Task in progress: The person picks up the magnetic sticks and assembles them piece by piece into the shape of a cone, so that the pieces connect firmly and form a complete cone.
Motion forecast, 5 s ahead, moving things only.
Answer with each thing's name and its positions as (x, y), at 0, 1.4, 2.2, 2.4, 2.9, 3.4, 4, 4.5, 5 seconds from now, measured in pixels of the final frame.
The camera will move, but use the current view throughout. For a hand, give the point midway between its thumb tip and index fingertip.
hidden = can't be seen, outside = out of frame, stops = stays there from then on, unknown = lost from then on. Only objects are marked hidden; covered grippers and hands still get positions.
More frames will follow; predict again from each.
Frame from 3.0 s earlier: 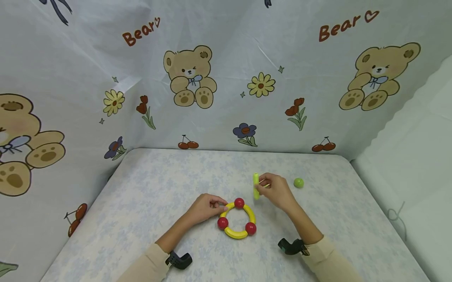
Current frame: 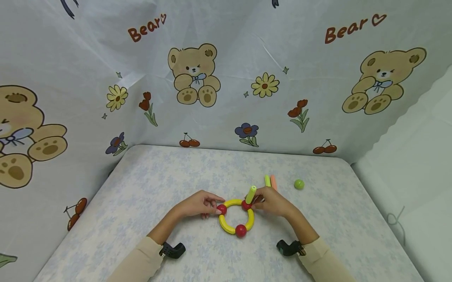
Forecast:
light green magnetic stick: (251, 195) (249, 209) stops
pink magnetic stick: (274, 183) (274, 183) (274, 183) (274, 183) (273, 186) (274, 186) (257, 182) (244, 181) (237, 180)
left hand: (225, 208) (231, 197) (223, 198) stops
right hand: (253, 206) (253, 220) (270, 191) (277, 183) (278, 182) (277, 183) (259, 180) (247, 178) (241, 179)

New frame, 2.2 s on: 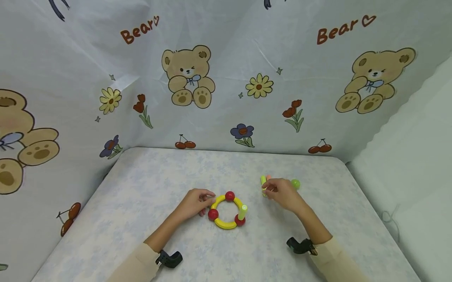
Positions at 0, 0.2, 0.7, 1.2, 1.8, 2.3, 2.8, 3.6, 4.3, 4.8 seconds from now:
pink magnetic stick: (269, 179) (269, 179) (269, 186) (269, 186) (252, 183) (239, 182) (233, 181) stops
right hand: (266, 191) (273, 183) (274, 182) (273, 183) (255, 180) (243, 179) (237, 180) (235, 185) (234, 192) (236, 196)

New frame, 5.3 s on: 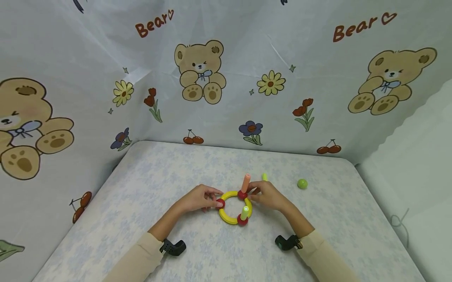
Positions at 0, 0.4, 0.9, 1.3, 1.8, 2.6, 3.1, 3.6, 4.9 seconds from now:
light green magnetic stick: (244, 213) (242, 214) (236, 212) (232, 210) (228, 207) stops
pink magnetic stick: (246, 183) (251, 186) (257, 190) (259, 194) (262, 202) (261, 211) stops
light green magnetic stick: (265, 177) (265, 177) (265, 177) (265, 177) (265, 177) (265, 177) (265, 177) (267, 183) (257, 181)
left hand: (225, 201) (227, 199) (230, 196) (234, 193) (240, 192) (240, 194) (231, 201) stops
right hand: (249, 196) (255, 198) (259, 201) (263, 205) (266, 211) (266, 213) (272, 184) (269, 186) (259, 185)

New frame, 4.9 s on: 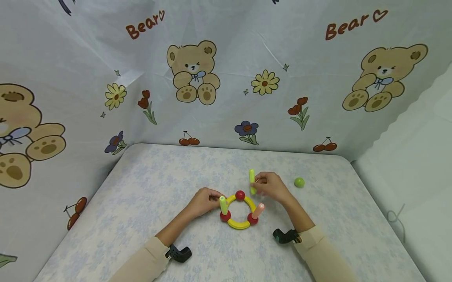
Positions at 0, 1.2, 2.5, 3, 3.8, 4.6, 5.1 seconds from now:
light green magnetic stick: (252, 182) (243, 185) stops
green magnetic ball: (299, 183) (299, 183) (299, 183) (299, 183) (300, 183) (296, 180) (283, 174)
right hand: (255, 185) (245, 187) (278, 170) (303, 167) (305, 180) (298, 180) (285, 175)

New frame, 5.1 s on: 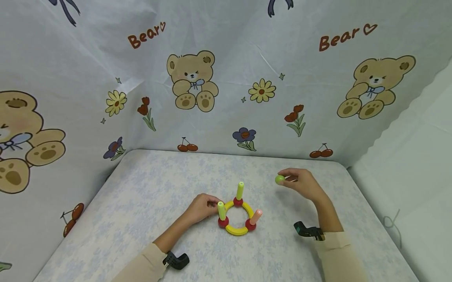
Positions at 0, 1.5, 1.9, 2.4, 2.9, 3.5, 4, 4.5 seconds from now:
green magnetic ball: (280, 179) (243, 180) (243, 180) (243, 181) (240, 187) (237, 195) stops
left hand: (226, 208) (225, 207) (224, 198) (225, 209) (233, 206) (237, 206) (235, 195) (240, 195)
right hand: (282, 180) (245, 180) (245, 181) (245, 181) (243, 188) (239, 195) (261, 198) (261, 216)

